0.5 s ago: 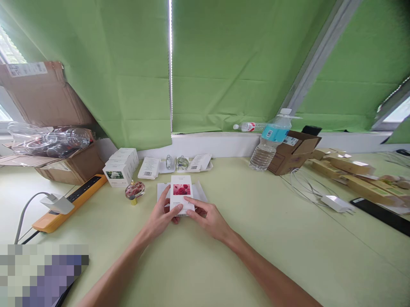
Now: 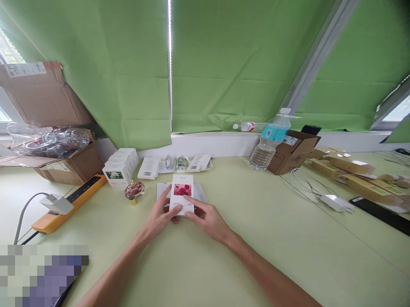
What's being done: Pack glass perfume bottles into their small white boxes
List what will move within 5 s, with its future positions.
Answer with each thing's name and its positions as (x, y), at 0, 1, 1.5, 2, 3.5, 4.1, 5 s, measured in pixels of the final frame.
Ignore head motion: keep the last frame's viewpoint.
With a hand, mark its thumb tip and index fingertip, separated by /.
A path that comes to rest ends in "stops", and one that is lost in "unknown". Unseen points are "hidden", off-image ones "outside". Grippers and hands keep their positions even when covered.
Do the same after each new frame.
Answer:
small white perfume box with red flower print: (183, 194) (185, 197) (186, 204) (201, 196) (225, 191) stops
left hand: (181, 204)/(174, 186) (181, 201)/(185, 194) (179, 199)/(187, 197) (181, 204)/(184, 201) (187, 217)/(187, 207) (184, 216)/(187, 213) (180, 211)/(179, 196)
right hand: (189, 213)/(185, 195) (192, 206)/(188, 201) (189, 214)/(183, 199) (199, 200)/(205, 179) (202, 209)/(196, 207) (196, 214)/(192, 212) (194, 214)/(192, 210)

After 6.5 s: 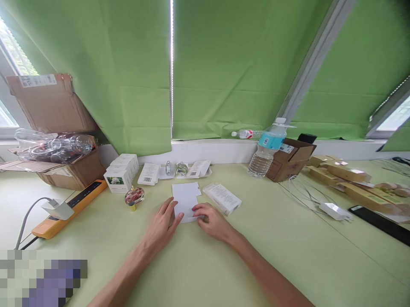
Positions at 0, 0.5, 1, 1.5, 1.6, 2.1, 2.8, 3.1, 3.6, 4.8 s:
white folding cardboard insert: (186, 201) (183, 205) (180, 211) (181, 213) (182, 213) (181, 217) (183, 224) (185, 219) (190, 218) (180, 214)
left hand: (179, 215)/(179, 204) (172, 207)/(166, 198) (171, 206)/(166, 198) (166, 208)/(167, 201) (164, 208)/(168, 201) (159, 194)/(167, 199) (172, 222)/(177, 209) (172, 224)/(173, 219) (179, 232)/(183, 216) (176, 220)/(173, 217)
right hand: (201, 221)/(194, 222) (205, 221)/(198, 223) (205, 223)/(198, 227) (208, 219)/(197, 223) (204, 217)/(194, 219) (191, 224)/(193, 232) (195, 229)/(184, 221) (189, 226)/(184, 225) (196, 224)/(187, 219) (203, 229)/(191, 226)

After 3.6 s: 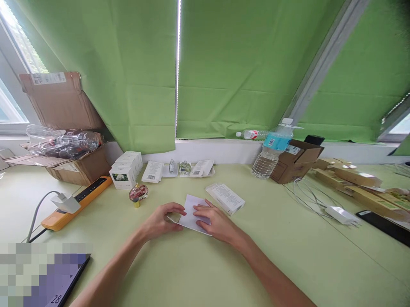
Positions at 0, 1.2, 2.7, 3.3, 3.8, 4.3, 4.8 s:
white folding cardboard insert: (193, 216) (184, 212) (187, 209) (187, 211) stops
left hand: (182, 230)/(187, 214) (180, 218)/(177, 214) (179, 207)/(180, 204) (177, 208)/(175, 198) (182, 221)/(177, 197) (181, 218)/(179, 201) (177, 211)/(176, 200)
right hand: (199, 223)/(190, 217) (207, 227)/(194, 224) (200, 212)/(202, 191) (199, 211)/(197, 200) (200, 213)/(197, 202) (200, 215)/(196, 207) (200, 214)/(195, 206)

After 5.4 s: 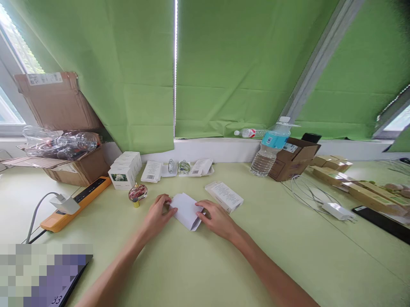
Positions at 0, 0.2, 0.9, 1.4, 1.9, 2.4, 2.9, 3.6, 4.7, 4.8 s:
white folding cardboard insert: (186, 211) (186, 211) (186, 210) (186, 211) (186, 211) (186, 211) (186, 211) (185, 210) (183, 203) (184, 203)
left hand: (174, 208)/(173, 203) (174, 208)/(173, 203) (174, 208)/(171, 205) (174, 207)/(171, 210) (175, 207)/(171, 212) (174, 207)/(172, 213) (176, 208)/(172, 211) (178, 209)/(173, 209) (179, 206)/(175, 194) (179, 207)/(174, 194)
right hand: (199, 213)/(194, 207) (199, 214)/(194, 207) (199, 213)/(194, 208) (199, 214)/(194, 209) (199, 214)/(193, 210) (199, 214)/(194, 209) (199, 215)/(193, 205) (196, 218)/(191, 203) (196, 215)/(192, 198) (196, 214)/(192, 198)

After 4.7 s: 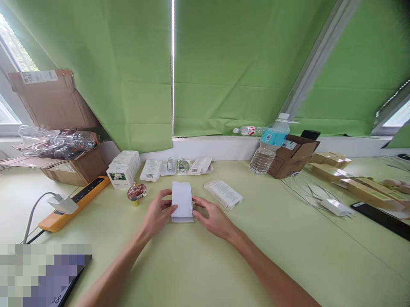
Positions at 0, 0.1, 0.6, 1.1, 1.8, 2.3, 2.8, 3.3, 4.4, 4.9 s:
white folding cardboard insert: (182, 201) (183, 201) (185, 202) (186, 201) (186, 202) (187, 202) (187, 203) (187, 203) (187, 205) (190, 206)
left hand: (178, 204)/(174, 193) (178, 205)/(173, 192) (179, 204)/(177, 193) (178, 203)/(177, 193) (179, 203)/(179, 195) (179, 203)/(179, 195) (179, 204)/(180, 196) (179, 204)/(180, 197) (180, 204)/(182, 199) (180, 202)/(182, 201)
right hand: (196, 213)/(191, 197) (195, 212)/(191, 196) (195, 208)/(191, 205) (195, 209)/(191, 203) (195, 211)/(192, 207) stops

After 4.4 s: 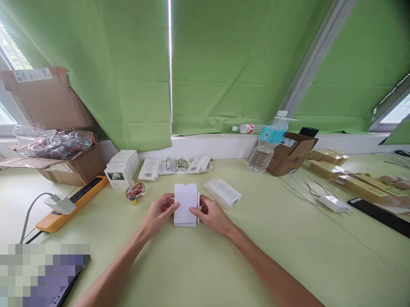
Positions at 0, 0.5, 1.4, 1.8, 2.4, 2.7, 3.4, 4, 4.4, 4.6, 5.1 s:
small white perfume box with red flower print: (223, 192) (223, 192) (224, 190) (216, 197) (201, 208) (200, 210) (198, 212) stops
white folding cardboard insert: (186, 204) (189, 205) (207, 193) (199, 198) (201, 193) (199, 195) (197, 196) stops
right hand: (192, 208)/(192, 204) (194, 206)/(193, 207) (212, 194)/(213, 199) (204, 199)/(204, 202) (205, 194)/(203, 193) (203, 196)/(201, 196) (201, 198)/(200, 202) stops

